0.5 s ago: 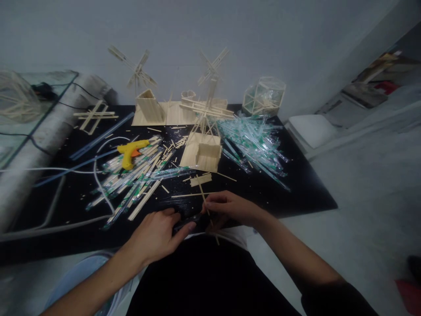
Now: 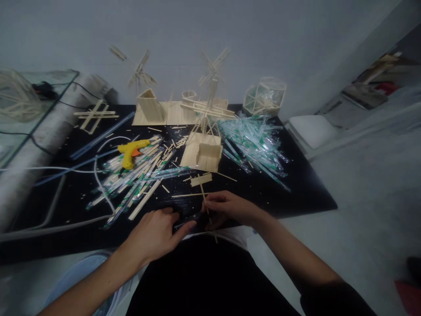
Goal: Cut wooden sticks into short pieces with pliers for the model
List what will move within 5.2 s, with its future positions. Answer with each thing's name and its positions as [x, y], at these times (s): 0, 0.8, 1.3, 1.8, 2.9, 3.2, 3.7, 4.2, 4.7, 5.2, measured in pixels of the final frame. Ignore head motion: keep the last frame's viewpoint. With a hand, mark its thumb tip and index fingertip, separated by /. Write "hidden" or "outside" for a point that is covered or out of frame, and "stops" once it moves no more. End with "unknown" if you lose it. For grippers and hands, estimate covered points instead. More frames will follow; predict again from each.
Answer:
black cutting pliers: [187, 222] [169, 182] [160, 174] [177, 192] [192, 200] [192, 200] [193, 199] [192, 199] [177, 187] [179, 171]
thin wooden stick: [209, 213] [198, 201] [171, 212] hidden hidden hidden hidden hidden [169, 231] [192, 195]
left hand: [192, 222]/[177, 230] [182, 194]/[180, 197] [175, 187]/[171, 195] [174, 200]/[172, 200] [173, 211]/[177, 201] [174, 210]/[177, 201] [175, 212]/[177, 210] [175, 212]/[177, 205] [185, 201]/[181, 209] [188, 183]/[185, 188]
right hand: [202, 204]/[204, 211] [197, 210]/[199, 213] [203, 219]/[203, 211] [206, 202]/[204, 194] [207, 199]/[204, 209] [207, 199]/[204, 209] [207, 198]/[205, 208] [207, 197]/[205, 208] [206, 199]/[201, 200] [204, 192]/[201, 191]

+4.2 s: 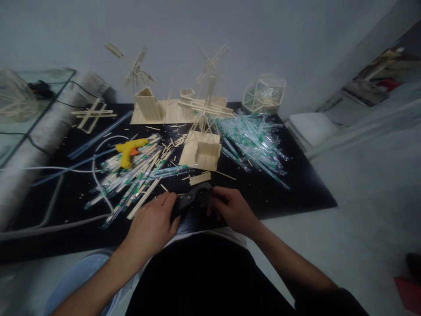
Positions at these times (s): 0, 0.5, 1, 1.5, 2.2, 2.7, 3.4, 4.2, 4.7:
black cutting pliers: [191, 198] [175, 186] [177, 170] [203, 171] [207, 175] [209, 179] [209, 181] [184, 184] [188, 186]
thin wooden stick: hidden [168, 230] [191, 194] hidden hidden hidden hidden [199, 181] [202, 180]
left hand: [173, 211]/[176, 204] [183, 200]/[179, 208] [186, 182]/[183, 187] [202, 177]/[202, 176] [203, 181]/[207, 176] [201, 185]/[207, 179] [201, 184]/[207, 180] [170, 196]/[171, 181] [171, 195]/[173, 188]
right hand: [205, 196]/[204, 207] [204, 198]/[199, 199] [203, 190]/[199, 190] [202, 183]/[202, 180] [204, 184]/[201, 184] [205, 185]/[201, 185] [204, 187]/[200, 187] [202, 188]/[201, 188] [205, 188]/[204, 191]

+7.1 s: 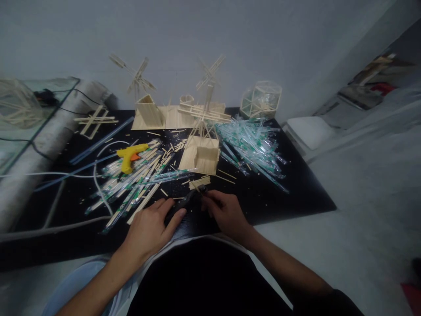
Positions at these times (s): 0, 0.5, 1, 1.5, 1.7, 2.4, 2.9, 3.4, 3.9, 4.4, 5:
black cutting pliers: [185, 202] [186, 205] [185, 210] [183, 220] [183, 219] [172, 193] [181, 191] [158, 172] [159, 189] stops
thin wooden stick: [199, 191] [199, 195] [198, 199] [207, 219] [209, 221] [205, 223] [204, 218] [204, 214] [209, 189] hidden hidden
long wooden stick: [178, 198] [178, 198] [178, 198] [178, 198] [178, 198] [178, 198] [178, 198] [178, 198] [178, 198] [178, 198] [191, 198]
left hand: [181, 209]/[175, 208] [181, 213]/[175, 212] [181, 215]/[176, 217] [186, 222]/[173, 227] [187, 222]/[173, 226] [182, 204]/[178, 206] [192, 207]/[190, 212] [166, 184]/[162, 182] [167, 198]/[163, 207] [164, 199]/[162, 202] [165, 199]/[163, 203]
right hand: [203, 197]/[204, 210] [203, 201]/[211, 216] [206, 206]/[205, 216] [199, 205]/[197, 210] [197, 203]/[200, 210] [191, 208]/[195, 212] [187, 219]/[190, 222] [203, 209]/[202, 204] [208, 192]/[210, 192] [202, 189]/[195, 193] [217, 195]/[214, 198]

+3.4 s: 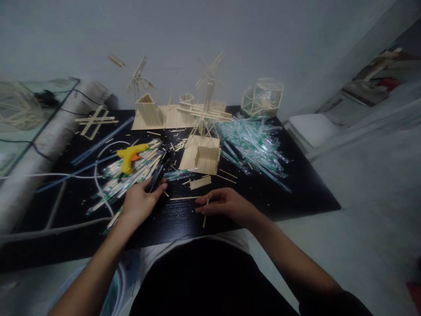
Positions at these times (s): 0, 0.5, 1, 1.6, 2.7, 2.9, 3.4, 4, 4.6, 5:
black cutting pliers: [159, 172] [159, 189] [156, 189] [158, 189] [177, 197] [185, 199] [187, 201] [188, 200] [190, 197] [190, 197]
thin wooden stick: [205, 214] [210, 189] hidden hidden hidden hidden hidden hidden hidden hidden
left hand: [167, 184]/[163, 182] [168, 198]/[164, 207] [164, 200]/[163, 203] [165, 200]/[163, 203] [180, 205]/[179, 203] [185, 210]/[183, 201] [185, 210]/[183, 207] [187, 211]/[185, 209] [181, 211]/[182, 207] [180, 212]/[182, 208]
right hand: [204, 210]/[203, 204] [209, 192]/[210, 192] [202, 189]/[196, 192] [218, 194]/[216, 197] [201, 190]/[198, 188] [201, 191]/[196, 191] [204, 192]/[197, 195] [203, 192]/[198, 197] [203, 190]/[201, 198] [201, 192]/[199, 195]

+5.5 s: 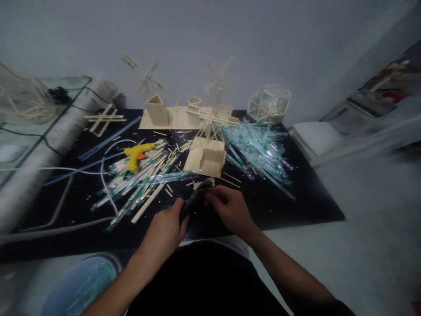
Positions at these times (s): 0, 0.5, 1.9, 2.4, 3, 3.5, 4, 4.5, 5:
black cutting pliers: [193, 198] [191, 200] [166, 197] [174, 195] [151, 187] [153, 187] [153, 189] [154, 189] [151, 190]
long wooden stick: hidden hidden [204, 196] [212, 231] [195, 199] [196, 203] [196, 204] [196, 205] [197, 209]
left hand: [184, 213]/[185, 211] [184, 213]/[187, 207] [175, 202]/[181, 206] [190, 207]/[183, 218] [178, 200]/[173, 199] [179, 202]/[175, 202] [175, 209]/[180, 203] [177, 207]/[180, 206] [174, 211]/[177, 210]
right hand: [207, 194]/[204, 201] [206, 193]/[207, 209] [205, 192]/[200, 200] [211, 191]/[210, 188] [224, 192]/[231, 195] [224, 202]/[228, 204] [224, 203]/[228, 206] [225, 199]/[228, 203] [227, 182]/[223, 183]

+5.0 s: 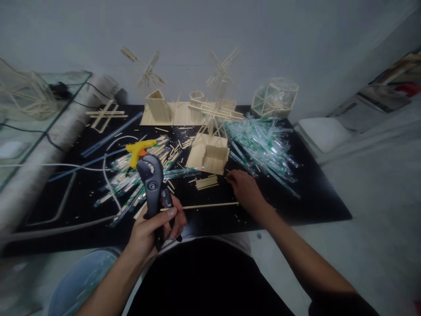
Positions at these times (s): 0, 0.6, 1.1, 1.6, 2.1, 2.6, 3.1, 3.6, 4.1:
black cutting pliers: [153, 188] [155, 168] [198, 156] [199, 161] [196, 163] [194, 165] [196, 167] [172, 191] [187, 196]
long wooden stick: [199, 206] [188, 202] hidden hidden hidden hidden hidden [204, 185] [204, 187]
left hand: [176, 208]/[179, 208] [177, 188]/[176, 196] [212, 181]/[207, 187] [208, 179]/[204, 187] [207, 179]/[205, 183] [206, 179]/[204, 184] [206, 181]/[204, 184] [168, 201]/[167, 186] [174, 206]/[175, 193]
right hand: [230, 179]/[225, 181] [211, 197]/[212, 198] [202, 198]/[201, 196] [202, 193]/[200, 194] [201, 194]/[199, 192] [201, 194]/[201, 192] [201, 196]/[201, 185] [201, 196]/[204, 180] [206, 196]/[203, 184]

